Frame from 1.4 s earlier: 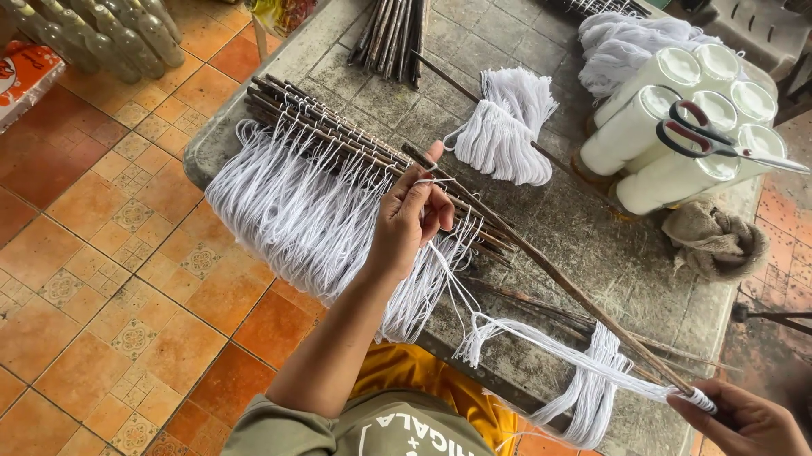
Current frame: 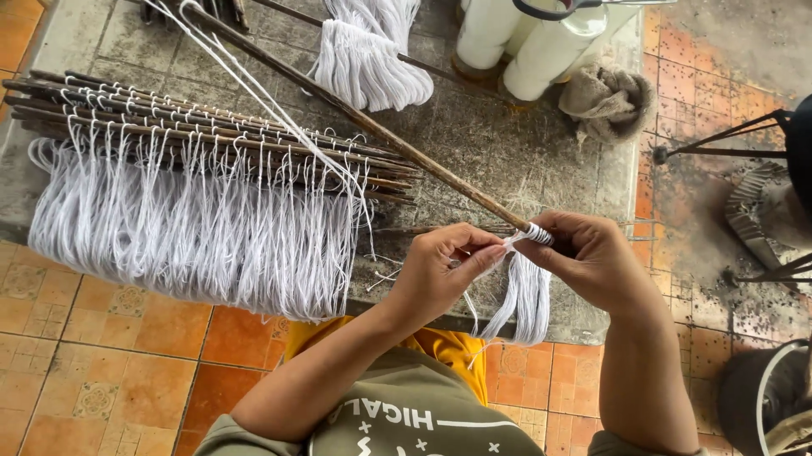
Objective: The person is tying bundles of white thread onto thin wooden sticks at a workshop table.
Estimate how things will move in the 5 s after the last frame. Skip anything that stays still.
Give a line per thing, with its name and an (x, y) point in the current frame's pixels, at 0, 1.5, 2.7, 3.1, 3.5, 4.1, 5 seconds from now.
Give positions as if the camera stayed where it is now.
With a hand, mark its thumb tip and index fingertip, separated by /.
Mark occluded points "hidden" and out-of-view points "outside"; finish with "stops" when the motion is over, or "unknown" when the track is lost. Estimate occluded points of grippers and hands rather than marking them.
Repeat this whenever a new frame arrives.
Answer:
thin wooden stick with white thread loops: (374, 129) (431, 182) (332, 126) (328, 126) (330, 138) (339, 148) (420, 168)
left hand: (500, 249)/(504, 244) (278, 141)/(249, 112) (455, 233)/(454, 229) (404, 210)/(410, 202) (415, 213)/(404, 214) (431, 239)/(387, 167) (290, 190)/(300, 169)
right hand: (524, 252)/(518, 242) (560, 276)/(553, 271) (495, 250)/(493, 241) (499, 251)/(495, 247) (497, 252)/(495, 250) (499, 255)/(498, 254) (550, 271)/(546, 254)

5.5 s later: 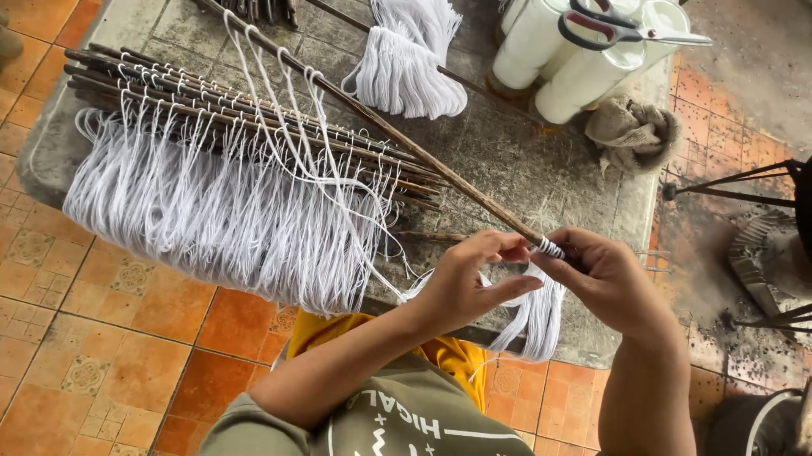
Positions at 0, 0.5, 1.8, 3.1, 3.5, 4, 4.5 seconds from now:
thin wooden stick with white thread loops: (391, 132) (386, 144) (367, 143) (400, 173) (399, 173) (361, 153) (356, 135)
left hand: (531, 284)/(531, 248) (489, 238)/(494, 236) (394, 193)/(418, 215) (345, 168)/(335, 137) (327, 167)/(322, 140) (465, 253)/(464, 235) (480, 252)/(489, 246)
right hand: (537, 262)/(530, 262) (530, 264)/(525, 260) (517, 266)/(517, 262) (531, 277)/(529, 276) (533, 279)/(529, 278) (516, 273)/(513, 269) (510, 259)/(505, 253)

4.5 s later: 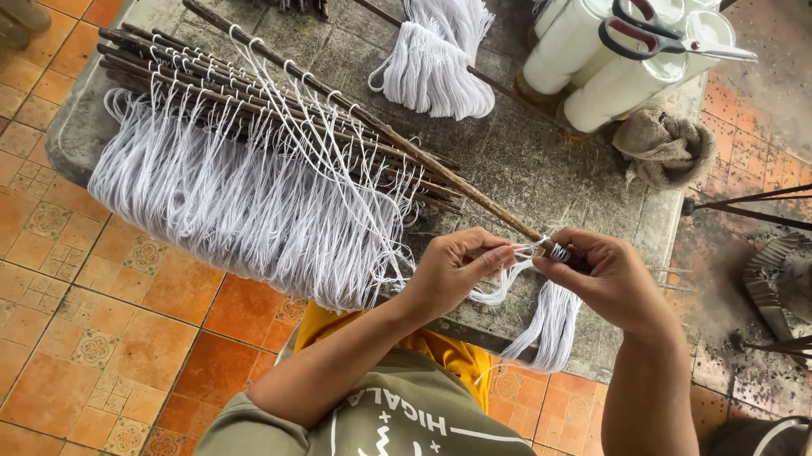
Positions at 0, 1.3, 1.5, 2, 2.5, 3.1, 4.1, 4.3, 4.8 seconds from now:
thin wooden stick with white thread loops: (387, 132) (394, 155) (379, 143) (400, 159) (385, 134) (382, 138) stops
left hand: (507, 260)/(516, 255) (331, 173)/(322, 160) (447, 237)/(445, 213) (371, 174)/(392, 178) (510, 268)/(510, 255) (372, 175)/(386, 174) (389, 190)/(389, 177) (482, 251)/(479, 230) (501, 257)/(504, 246)
right hand: (536, 269)/(531, 262) (533, 272)/(529, 257) (529, 269)/(528, 251) (541, 278)/(540, 267) (531, 267)/(525, 258) (535, 273)/(531, 265) (531, 272)/(526, 259) (526, 270)/(521, 259) (524, 264)/(514, 248)

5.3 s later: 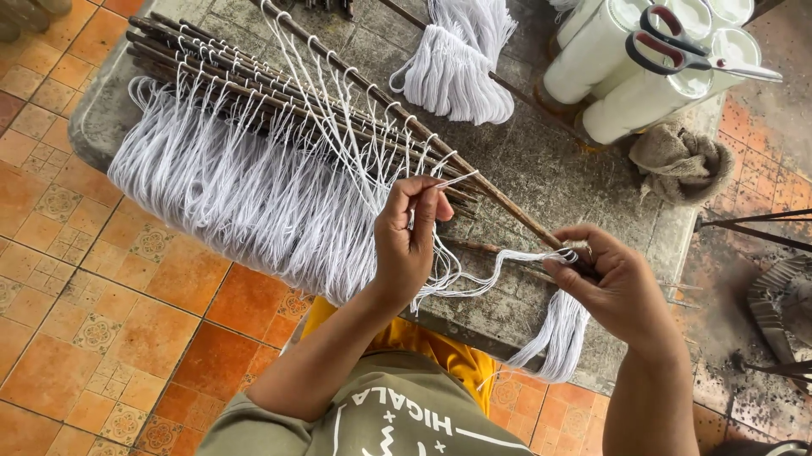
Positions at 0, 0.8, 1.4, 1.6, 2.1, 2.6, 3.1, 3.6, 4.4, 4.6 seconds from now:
thin wooden stick with white thread loops: (421, 130) (490, 106) (455, 116) (438, 116) (445, 121) (424, 114) (424, 107) (438, 87) (446, 123) (445, 126)
left hand: (435, 198)/(444, 191) (571, 307)/(550, 293) (498, 208)/(504, 200) (556, 256)/(548, 226) (568, 265)/(548, 228) (577, 266)/(564, 245) (545, 233)/(544, 239) (474, 319)/(465, 342) (333, 137)/(305, 81) (359, 149)/(349, 90)
right hand: (549, 275)/(546, 248) (628, 256)/(629, 245) (601, 269)/(602, 258) (593, 269)/(593, 260) (584, 265)/(583, 250) (582, 263)/(580, 252) (584, 263)/(586, 256) (697, 247)/(673, 228) (684, 251)/(658, 242) (677, 251)/(652, 241)

